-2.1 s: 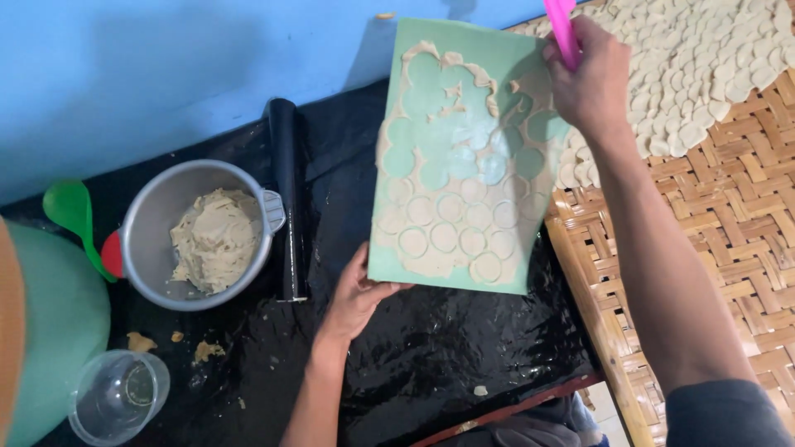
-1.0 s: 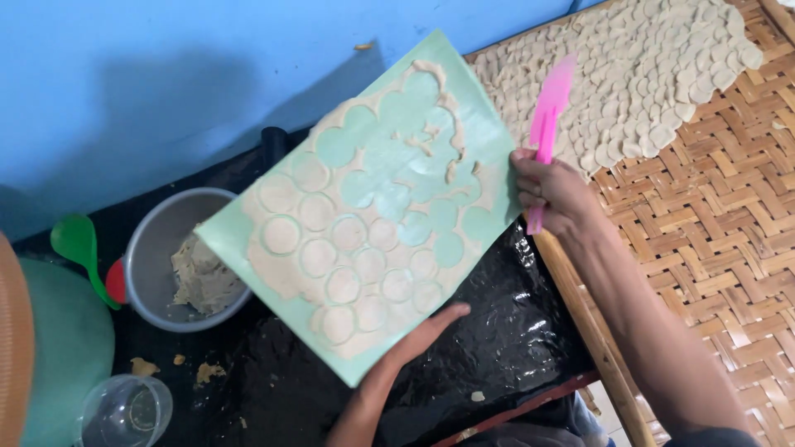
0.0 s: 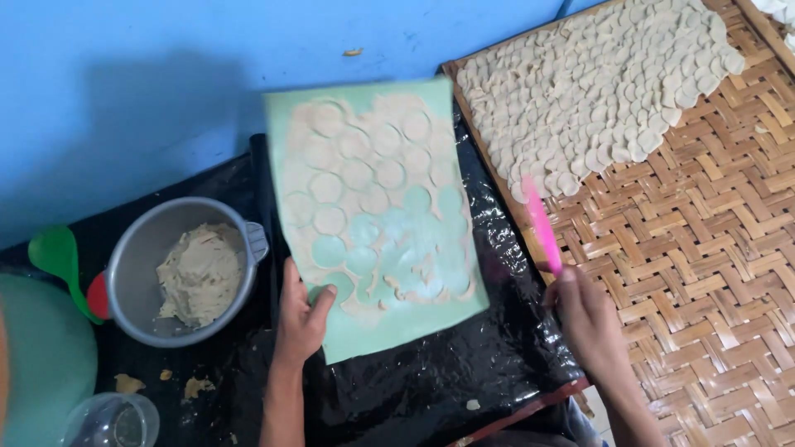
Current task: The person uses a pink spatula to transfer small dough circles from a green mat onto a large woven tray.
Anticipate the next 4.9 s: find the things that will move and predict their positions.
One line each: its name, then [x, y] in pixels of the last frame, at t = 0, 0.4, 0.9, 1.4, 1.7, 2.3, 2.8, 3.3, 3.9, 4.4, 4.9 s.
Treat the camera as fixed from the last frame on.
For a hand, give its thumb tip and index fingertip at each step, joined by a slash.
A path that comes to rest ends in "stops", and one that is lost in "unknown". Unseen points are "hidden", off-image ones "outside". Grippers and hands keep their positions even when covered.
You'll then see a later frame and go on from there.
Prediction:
green mat: [375, 217] [395, 245] [392, 250] [393, 248] [395, 248] [410, 250] [497, 247] [502, 248] [523, 240] stops
pink spatula: [543, 226] [493, 242] [401, 249] [394, 249] [387, 254] [540, 228] [715, 181] [736, 180] [562, 222] [542, 219] [528, 215]
small dough circle: [329, 220] [348, 236] [343, 242] [342, 242] [340, 241] [510, 191] [697, 143] stops
small dough circle: [327, 187] [351, 208] [345, 215] [344, 215] [346, 213] [363, 208] [469, 191] [476, 190] [493, 186] stops
small dough circle: [390, 174] [407, 207] [400, 213] [401, 212] [402, 212] [426, 208] [526, 208] [532, 209] hidden hidden hidden
small dough circle: [375, 200] [388, 226] hidden hidden hidden [405, 229] [500, 221] [507, 221] hidden hidden hidden
small dough circle: [298, 209] [324, 223] [319, 229] [320, 229] [321, 228] [333, 225] [437, 197] [444, 195] [463, 189] stops
small dough circle: [320, 151] [351, 178] [343, 186] [343, 186] [345, 185] [362, 175] [475, 161] [485, 161] [501, 158] stops
small dough circle: [354, 143] [382, 177] [372, 184] [374, 183] [375, 183] [397, 174] [508, 169] [517, 170] [532, 164] stops
small dough circle: [325, 118] [365, 154] [354, 162] [355, 161] [357, 161] [377, 148] [499, 140] [507, 141] [524, 137] stops
small dough circle: [416, 125] [436, 171] [426, 176] [426, 175] [429, 175] [463, 168] [573, 179] [581, 182] [591, 177] stops
left hand: [331, 287]/[313, 247] [336, 297]/[322, 261] [334, 304]/[315, 269] [336, 304]/[317, 268] [337, 304]/[319, 269] [352, 298]/[336, 261] [432, 273]/[423, 237] [437, 272]/[429, 235] [450, 263]/[448, 230] stops
right hand: [574, 268]/[541, 265] [515, 282]/[521, 265] [429, 284]/[431, 266] [423, 280]/[424, 265] [418, 285]/[418, 276] [560, 276]/[552, 271] [712, 218]/[713, 218] [736, 217]/[744, 216] [586, 266]/[592, 252] [561, 254]/[567, 246] [546, 255]/[547, 248]

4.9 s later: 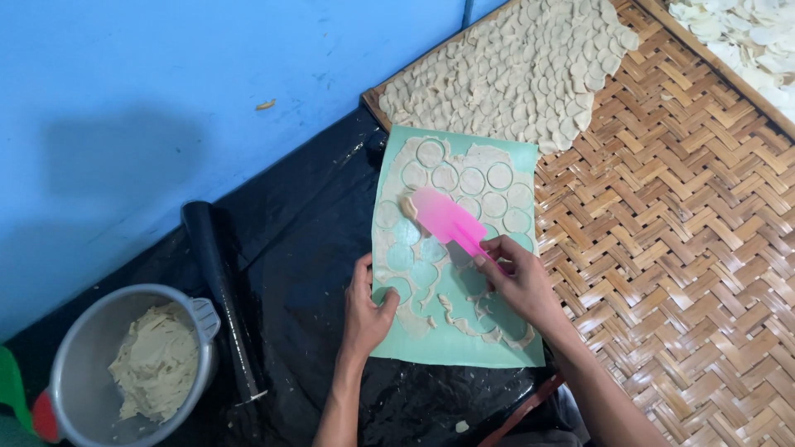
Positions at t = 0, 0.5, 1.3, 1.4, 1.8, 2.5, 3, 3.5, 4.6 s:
pink spatula: [453, 225] [551, 178] [627, 119] [631, 111] [605, 150] [519, 228] [505, 231] [505, 228] [625, 139]
small dough circle: [409, 207] [520, 148] [606, 92] [600, 88] [600, 88] hidden hidden hidden hidden
small dough circle: hidden [464, 209] [466, 210] [465, 210] [465, 210] [464, 212] [465, 208] [467, 198] [595, 109]
right hand: [478, 260]/[480, 252] [562, 216]/[561, 213] [632, 145]/[639, 143] [641, 143]/[649, 136] [618, 191]/[625, 183] [537, 264]/[544, 256] [527, 265]/[531, 258] [529, 265]/[520, 263] [631, 172]/[636, 168]

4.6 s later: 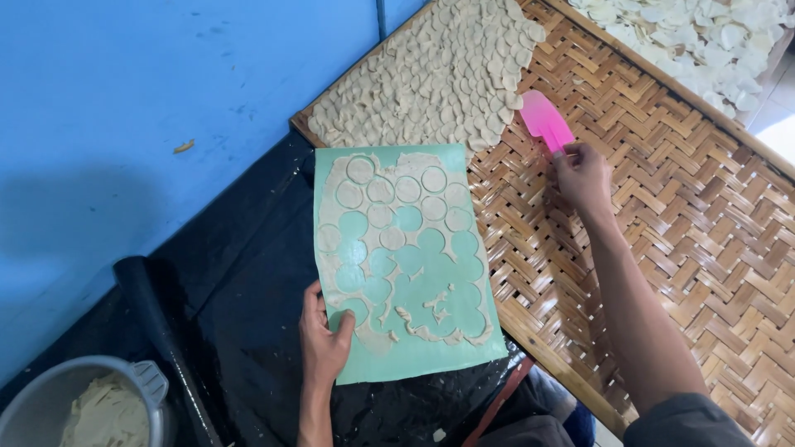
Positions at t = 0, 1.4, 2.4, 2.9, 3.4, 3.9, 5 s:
pink spatula: [549, 125] [446, 242] [432, 249] [449, 235] [553, 113] [560, 111] [381, 236]
small dough circle: [393, 237] [391, 238] [382, 239] [408, 216] [523, 89] [513, 94] [513, 94]
right hand: [559, 156]/[564, 151] [471, 273]/[482, 261] [463, 279]/[463, 270] [484, 265]/[478, 267] [561, 144]/[568, 143] [574, 141]/[580, 131] [414, 262]/[416, 247]

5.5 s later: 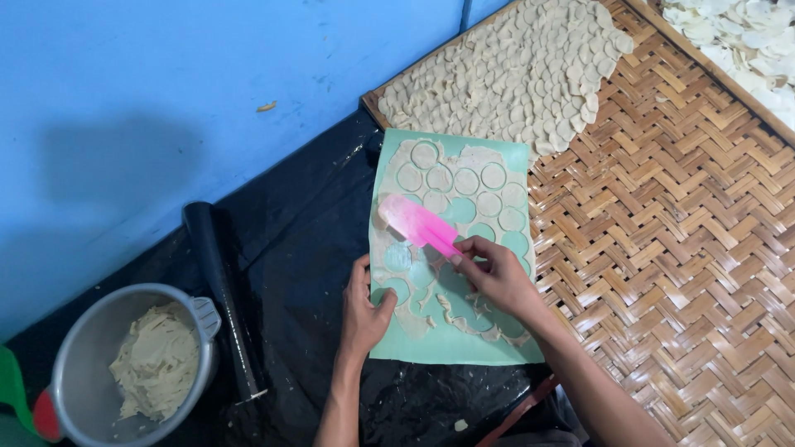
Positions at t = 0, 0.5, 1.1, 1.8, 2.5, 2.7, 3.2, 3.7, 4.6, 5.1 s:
green mat: [453, 247] [452, 247] [453, 254] [463, 254] [472, 249] [471, 248] [469, 251] [469, 248] [461, 251] [454, 250]
pink spatula: [422, 227] [466, 210] [629, 122] [633, 120] [493, 194] [489, 192] [481, 193] [468, 193] [612, 128] [606, 110]
small dough circle: [384, 207] [432, 185] [604, 94] [589, 93] hidden hidden hidden hidden hidden hidden
small dough circle: [410, 178] [411, 178] [418, 176] [431, 175] [435, 173] [435, 172] [432, 176] [428, 172] [590, 100] [572, 86]
small dough circle: [440, 179] [444, 178] [448, 178] [462, 180] hidden hidden hidden hidden [457, 180] [449, 179]
small dough circle: [425, 155] [424, 153] [436, 154] [451, 155] [452, 151] [453, 150] [449, 153] [449, 150] [445, 156] [436, 157]
small dough circle: [493, 175] [494, 174] [505, 178] [519, 183] [520, 178] [519, 179] [515, 182] [515, 179] [512, 181] [503, 181]
left hand: [392, 291]/[381, 256] [391, 290]/[381, 257] [396, 289]/[382, 255] [402, 284]/[390, 250] [407, 282]/[398, 247] [406, 283]/[399, 248] [405, 284]/[397, 249] [404, 283]/[396, 250] [401, 279]/[398, 251] [397, 278]/[392, 251]
right hand: [454, 259]/[452, 255] [499, 246]/[491, 245] [635, 161]/[635, 161] [642, 148]/[650, 147] [515, 232]/[522, 221] [508, 226]/[518, 219] [500, 224]/[511, 220] [491, 227]/[493, 222] [618, 160]/[625, 160] [610, 136]/[618, 137]

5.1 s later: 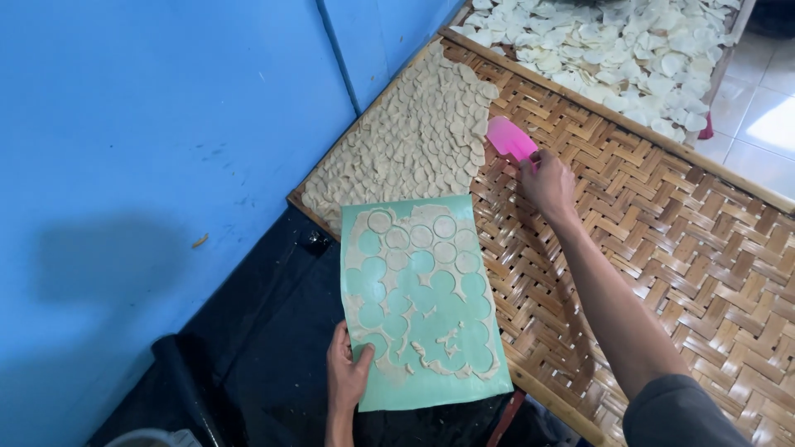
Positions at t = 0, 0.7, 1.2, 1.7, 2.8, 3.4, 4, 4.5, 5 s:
pink spatula: [514, 142] [453, 234] [450, 245] [445, 249] [516, 188] [524, 183] [434, 238] [426, 239] [418, 241]
small dough circle: [396, 237] [404, 234] [404, 238] [405, 237] [486, 165] stops
right hand: [525, 163]/[532, 161] [473, 269]/[478, 259] [472, 274]/[478, 264] [471, 276]/[472, 265] [526, 217]/[533, 214] [532, 220]/[538, 211] [454, 267]/[461, 257] [448, 264]/[454, 257] [441, 268]/[442, 265]

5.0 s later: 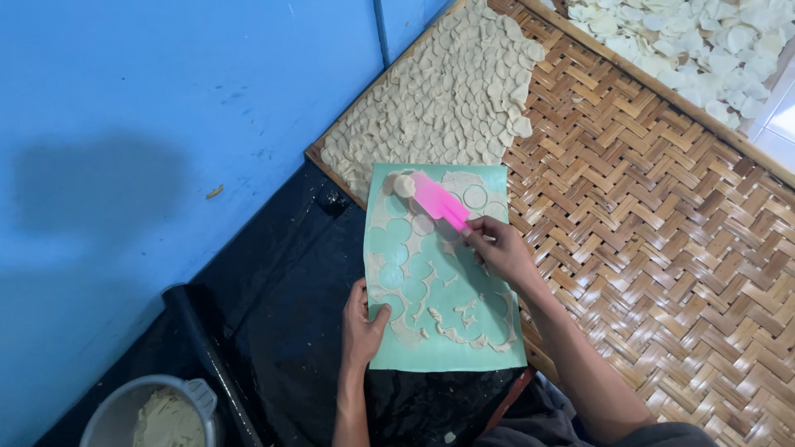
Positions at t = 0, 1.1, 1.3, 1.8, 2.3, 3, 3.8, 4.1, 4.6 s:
green mat: [441, 267] [441, 265] [441, 265] [459, 263] stops
pink spatula: [442, 204] [559, 128] [556, 127] [550, 187] [533, 190] [546, 217] [520, 217] [518, 211] [561, 128]
small dough circle: [404, 185] [529, 106] [531, 113] stops
small dough circle: [475, 196] [477, 191] [477, 191] [507, 194] [499, 192] [498, 193] [488, 194] [484, 185] [537, 100]
left hand: [388, 305]/[379, 278] [390, 301]/[379, 275] [391, 301]/[379, 275] [404, 297]/[392, 269] stops
right hand: [465, 232]/[464, 230] [565, 157]/[574, 152] [571, 161]/[577, 149] [561, 226]/[568, 212] [549, 230]/[555, 218] [562, 252]/[569, 245] [539, 252]/[540, 251] [539, 245]/[533, 248] [566, 162]/[568, 160]

